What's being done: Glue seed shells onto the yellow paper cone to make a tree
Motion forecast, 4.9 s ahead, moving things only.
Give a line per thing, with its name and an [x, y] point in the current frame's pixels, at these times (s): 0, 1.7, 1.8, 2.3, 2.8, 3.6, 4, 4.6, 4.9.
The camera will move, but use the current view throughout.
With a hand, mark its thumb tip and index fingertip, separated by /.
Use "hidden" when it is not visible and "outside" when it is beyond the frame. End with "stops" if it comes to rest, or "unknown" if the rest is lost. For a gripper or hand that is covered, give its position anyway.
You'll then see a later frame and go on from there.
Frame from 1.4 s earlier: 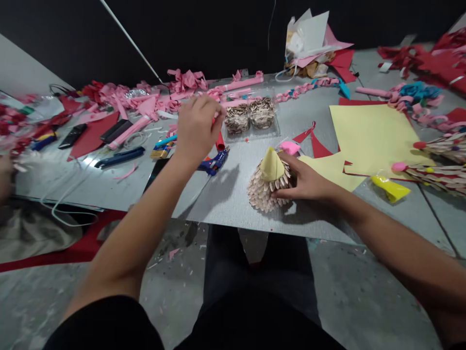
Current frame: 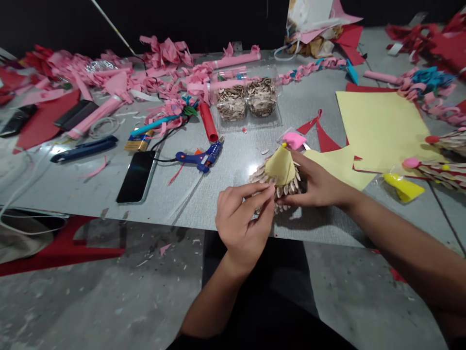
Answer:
yellow paper cone covered in seed shells: [278, 176] [278, 176] [278, 175] [273, 184] [272, 184] [272, 182] [272, 182] [273, 178] [271, 178]
left hand: [270, 192]/[276, 191] [270, 192]/[277, 185] [269, 195]/[278, 191] [235, 102]/[226, 109] [240, 82]/[231, 79] [235, 91]/[228, 80] [238, 75]/[224, 75] [280, 206]/[267, 217] [281, 196]/[268, 205]

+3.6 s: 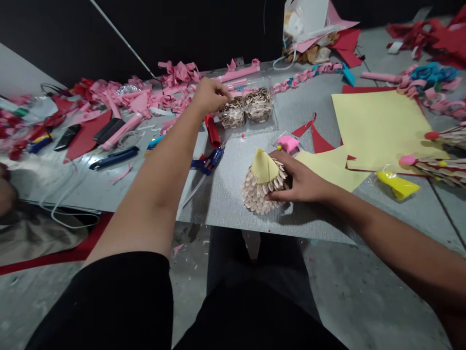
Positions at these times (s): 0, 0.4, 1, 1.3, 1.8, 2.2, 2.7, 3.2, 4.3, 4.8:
left hand: [235, 101]/[228, 93] [236, 88]/[224, 89] [263, 200]/[254, 211] [265, 191]/[256, 201] [260, 192]/[256, 200] [262, 187]/[261, 192] [263, 185]/[262, 190] [259, 185]/[256, 200] [219, 216]/[217, 246] unknown
right hand: [266, 198]/[255, 164] [265, 198]/[256, 163] [260, 201]/[256, 165] [259, 202]/[255, 167] [259, 200]/[255, 166] [259, 199]/[256, 167] [260, 198]/[256, 167] [260, 198]/[256, 168] [253, 201]/[261, 153] [268, 199]/[267, 132]

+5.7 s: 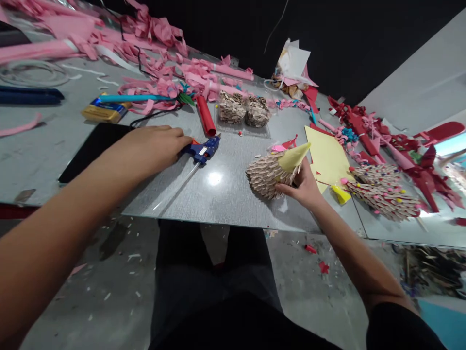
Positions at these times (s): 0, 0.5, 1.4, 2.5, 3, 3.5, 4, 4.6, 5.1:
yellow paper cone covered in seed shells: [275, 171] [284, 155] [280, 162] stops
blue hot glue gun: [203, 150] [226, 113] [259, 165] [257, 162] [255, 159] [259, 168] [255, 159] [228, 117] [225, 154]
left hand: [189, 142]/[189, 142] [224, 122]/[224, 115] [257, 155]/[253, 160] [250, 152]/[248, 158] [249, 153]/[244, 156] [254, 159]/[248, 163] [248, 152]/[243, 157] [217, 129]/[225, 117] [197, 155]/[216, 152]
right hand: [272, 185]/[287, 148] [283, 170]/[293, 140] [273, 183]/[292, 144] [275, 181]/[291, 145] [276, 184]/[289, 147] [274, 184]/[290, 145] [276, 180]/[292, 145] stops

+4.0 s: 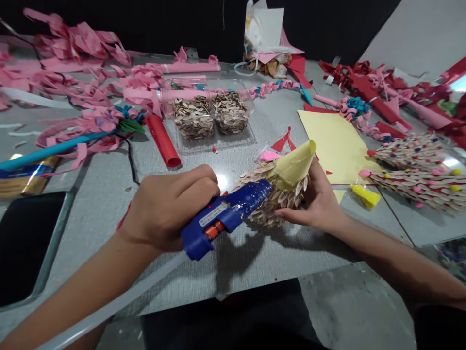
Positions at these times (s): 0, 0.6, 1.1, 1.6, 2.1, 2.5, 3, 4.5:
blue hot glue gun: [224, 216] [154, 163] [196, 190] stops
left hand: [214, 200]/[211, 205] [162, 171]/[164, 154] [162, 200]/[187, 186] [189, 107]/[195, 109] [190, 114]/[196, 114] [183, 110]/[189, 108] [181, 108]/[192, 107] [300, 203]/[278, 217]
right hand: [272, 217]/[284, 156] [275, 210]/[288, 156] [273, 208]/[284, 155] [269, 207]/[281, 158] [270, 208]/[278, 158] [269, 207]/[277, 160] [269, 208]/[275, 161] [268, 212]/[270, 172]

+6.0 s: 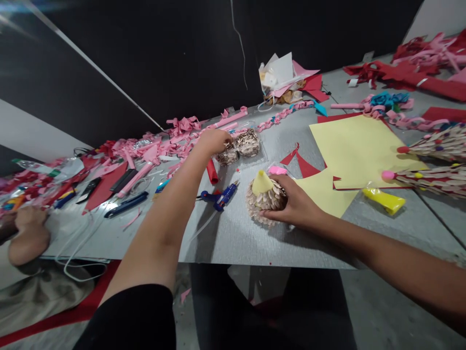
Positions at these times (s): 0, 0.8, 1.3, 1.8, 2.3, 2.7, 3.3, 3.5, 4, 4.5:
left hand: [224, 148]/[231, 145] [215, 145]/[218, 145] [254, 200]/[243, 207] [259, 203]/[249, 208] [260, 205]/[247, 213] [259, 200]/[240, 212] [226, 145]/[226, 143] [230, 146]/[226, 142] [227, 140]/[222, 140] [229, 166]/[229, 166]

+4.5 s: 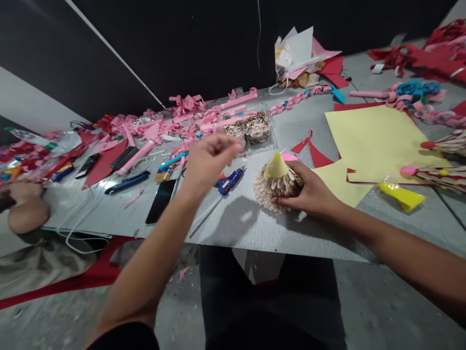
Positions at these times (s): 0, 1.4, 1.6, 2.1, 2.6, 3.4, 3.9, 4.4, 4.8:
left hand: [241, 146]/[240, 147] [226, 126]/[230, 125] [238, 125]/[231, 117] [231, 121]/[227, 122] [239, 116]/[236, 115] [269, 189]/[262, 194] [270, 189]/[260, 193] [211, 203]/[210, 202] [175, 222]/[178, 218]
right hand: [272, 200]/[275, 166] [275, 201]/[274, 167] [274, 202]/[273, 169] [274, 201]/[272, 166] [276, 202]/[275, 168] [275, 209]/[270, 170] [277, 207]/[269, 171] [274, 210]/[271, 169] [278, 206]/[271, 160]

